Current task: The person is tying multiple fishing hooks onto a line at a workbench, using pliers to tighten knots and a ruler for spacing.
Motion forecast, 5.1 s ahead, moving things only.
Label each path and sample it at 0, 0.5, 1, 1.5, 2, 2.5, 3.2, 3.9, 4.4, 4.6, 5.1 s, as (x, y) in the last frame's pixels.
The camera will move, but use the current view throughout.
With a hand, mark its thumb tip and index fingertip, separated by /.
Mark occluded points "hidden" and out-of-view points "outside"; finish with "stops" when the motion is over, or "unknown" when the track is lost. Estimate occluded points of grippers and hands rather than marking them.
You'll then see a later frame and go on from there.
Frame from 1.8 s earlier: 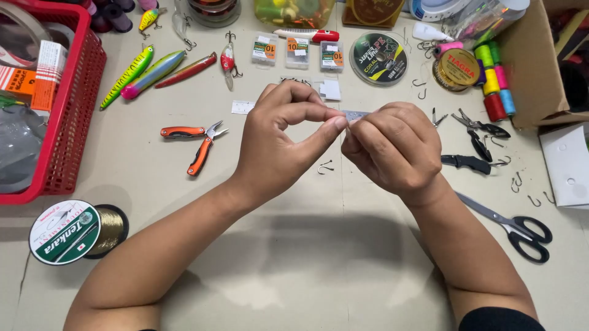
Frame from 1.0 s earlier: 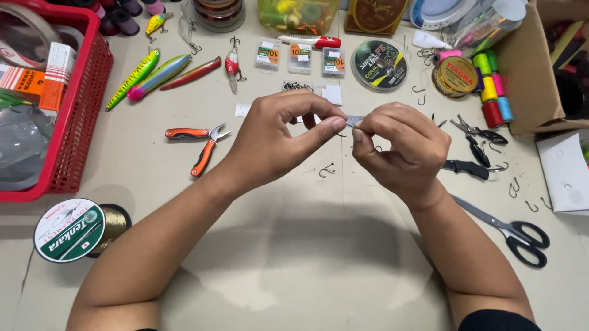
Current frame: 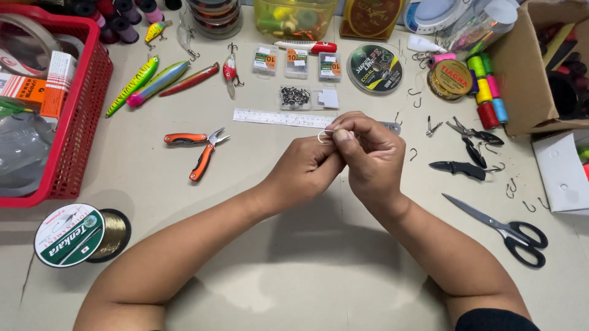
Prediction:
fishing line rig with hooks: (328, 136) (324, 137) (330, 124) (320, 129) (332, 123) (336, 121) (337, 126) (343, 132) (343, 133) (340, 128) (333, 126)
left hand: (341, 149)/(337, 174) (349, 158)/(330, 170) (346, 147)/(331, 149) (324, 113)/(327, 103) (328, 120)/(321, 125) (326, 117)/(329, 121) (328, 123)/(330, 127) (334, 129)/(346, 133) (334, 129)/(345, 136) (329, 125)/(343, 130) (324, 117)/(338, 119)
right hand: (339, 131)/(336, 134) (336, 135)/(333, 136) (344, 119)/(341, 121) (334, 126)/(334, 129) (334, 127)/(334, 126) (343, 124)/(343, 119) (342, 130)/(343, 126) (346, 132)/(346, 135) (347, 131)/(348, 135) (343, 130)/(342, 131) (338, 131)/(336, 125)

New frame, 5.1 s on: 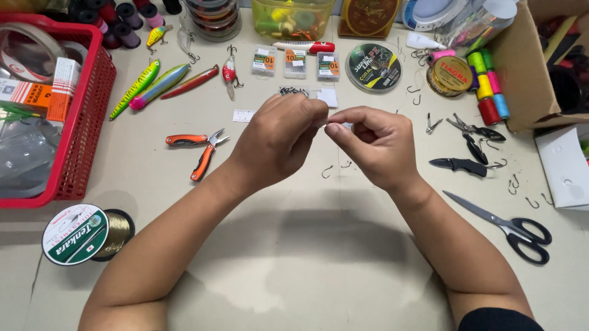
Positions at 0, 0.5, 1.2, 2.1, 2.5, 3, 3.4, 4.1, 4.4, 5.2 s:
fishing line rig with hooks: (326, 124) (308, 130) (307, 129) (305, 136) (304, 140) (303, 140) (299, 137) (296, 133) (296, 133) (301, 142)
orange-handled pliers: (202, 148) (202, 148) (209, 138) (279, 144) (279, 147) (278, 147) (277, 146) (275, 142) stops
left hand: (317, 115)/(329, 118) (281, 116)/(284, 91) (211, 150)/(200, 134) (283, 152)/(279, 134) (283, 152)/(277, 136) (284, 152)/(277, 138) (287, 151)/(279, 135) (284, 145)/(273, 133) (283, 144)/(274, 133) (281, 149)/(274, 132)
right hand: (331, 129)/(329, 124) (315, 129)/(315, 132) (317, 130)/(314, 128) (313, 136)/(313, 138) (311, 139)/(311, 140) (311, 139)/(310, 139) (307, 143)/(306, 141) (306, 141)/(303, 140) (305, 142)/(302, 141) (305, 137)/(302, 136)

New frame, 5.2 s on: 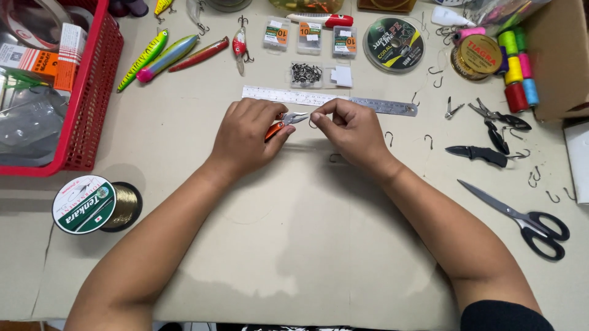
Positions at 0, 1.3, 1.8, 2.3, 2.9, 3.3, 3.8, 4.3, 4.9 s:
fishing line rig with hooks: (313, 122) (331, 106) (338, 109) (330, 117) stops
orange-handled pliers: (283, 123) (229, 123) stops
small metal nail clipper: (452, 109) (452, 109) (452, 109) (454, 114) (358, 100) (341, 111) (338, 114) stops
left hand: (292, 128)/(285, 110) (319, 109)/(319, 108) (327, 110)/(327, 109) (320, 115)/(322, 113) (323, 121)/(328, 116) stops
right hand: (317, 117)/(314, 116) (347, 117)/(341, 113) (483, 88)/(482, 75) (455, 105)/(460, 98) (362, 114)/(367, 75) (347, 124)/(345, 95) (347, 126)/(343, 96) (345, 125)/(341, 101) (344, 123)/(343, 106)

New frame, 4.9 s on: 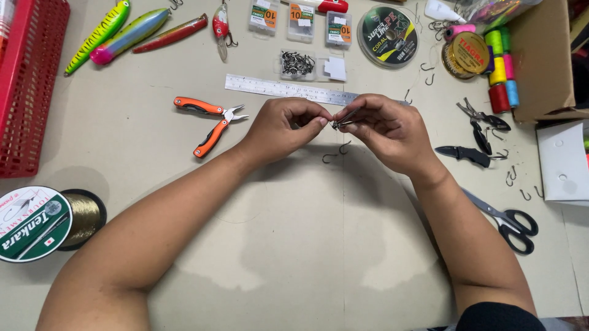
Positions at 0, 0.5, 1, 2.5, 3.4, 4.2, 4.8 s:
fishing line rig with hooks: (331, 123) (332, 123) (332, 123) (345, 151) (350, 156) (358, 162) (358, 168)
small metal nail clipper: (344, 120) (344, 121) (344, 121) (441, 112) stops
left hand: (323, 120)/(329, 117) (323, 120)/(329, 116) (322, 122)/(328, 118) (317, 116)/(323, 113) (308, 104)/(315, 99) (321, 134)/(327, 125) (321, 123)/(324, 118)
right hand: (350, 128)/(349, 108) (348, 127)/(348, 111) (347, 128)/(347, 115) (427, 120)/(424, 116) (427, 185)/(427, 180) (473, 176)/(467, 158) (427, 183)/(425, 179)

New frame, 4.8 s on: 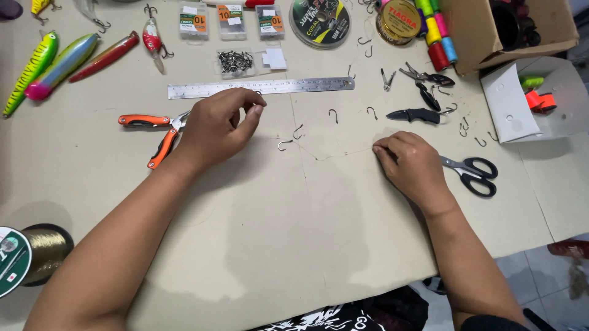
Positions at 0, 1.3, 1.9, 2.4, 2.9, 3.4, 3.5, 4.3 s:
fishing line rig with hooks: (308, 145) (304, 140) (317, 130) (325, 93) (330, 115) (326, 146) stops
left hand: (257, 108)/(261, 104) (256, 128)/(258, 126) (251, 120)/(250, 119) (252, 82)/(255, 85) (257, 120)/(258, 123) (253, 165)/(253, 161) (253, 164)/(253, 160) (251, 178)/(253, 159)
right hand: (378, 147)/(377, 144) (382, 142)/(379, 142) (416, 91)/(405, 85) (428, 52)/(418, 48) (416, 99)/(406, 89) (412, 136)/(406, 125) (421, 129)/(415, 120) (401, 104)/(396, 96)

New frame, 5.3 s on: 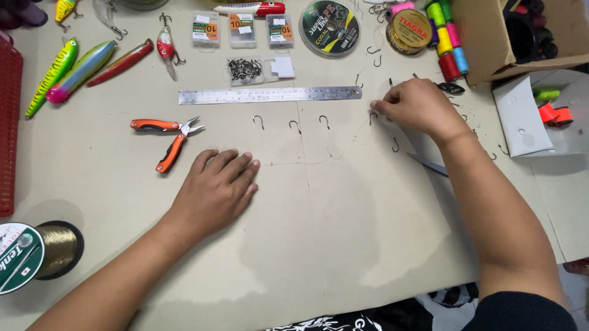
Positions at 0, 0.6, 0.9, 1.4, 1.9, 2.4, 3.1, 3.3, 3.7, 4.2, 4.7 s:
black folding knife: hidden hidden hidden (430, 96) (433, 125) stops
left hand: (254, 184)/(256, 167) (254, 185)/(256, 167) (254, 184)/(256, 166) (254, 183)/(256, 166) (253, 183)/(254, 166) (253, 182)/(254, 164) (252, 183)/(251, 167) (252, 182)/(250, 168) (252, 182)/(248, 169) (249, 181)/(247, 169) (245, 174)/(241, 167)
right hand: (378, 107)/(383, 113) (397, 92)/(392, 90) (415, 90)/(413, 90) (413, 116)/(412, 115) (404, 161)/(405, 158) (459, 128)/(445, 121) (333, 164)/(328, 158) stops

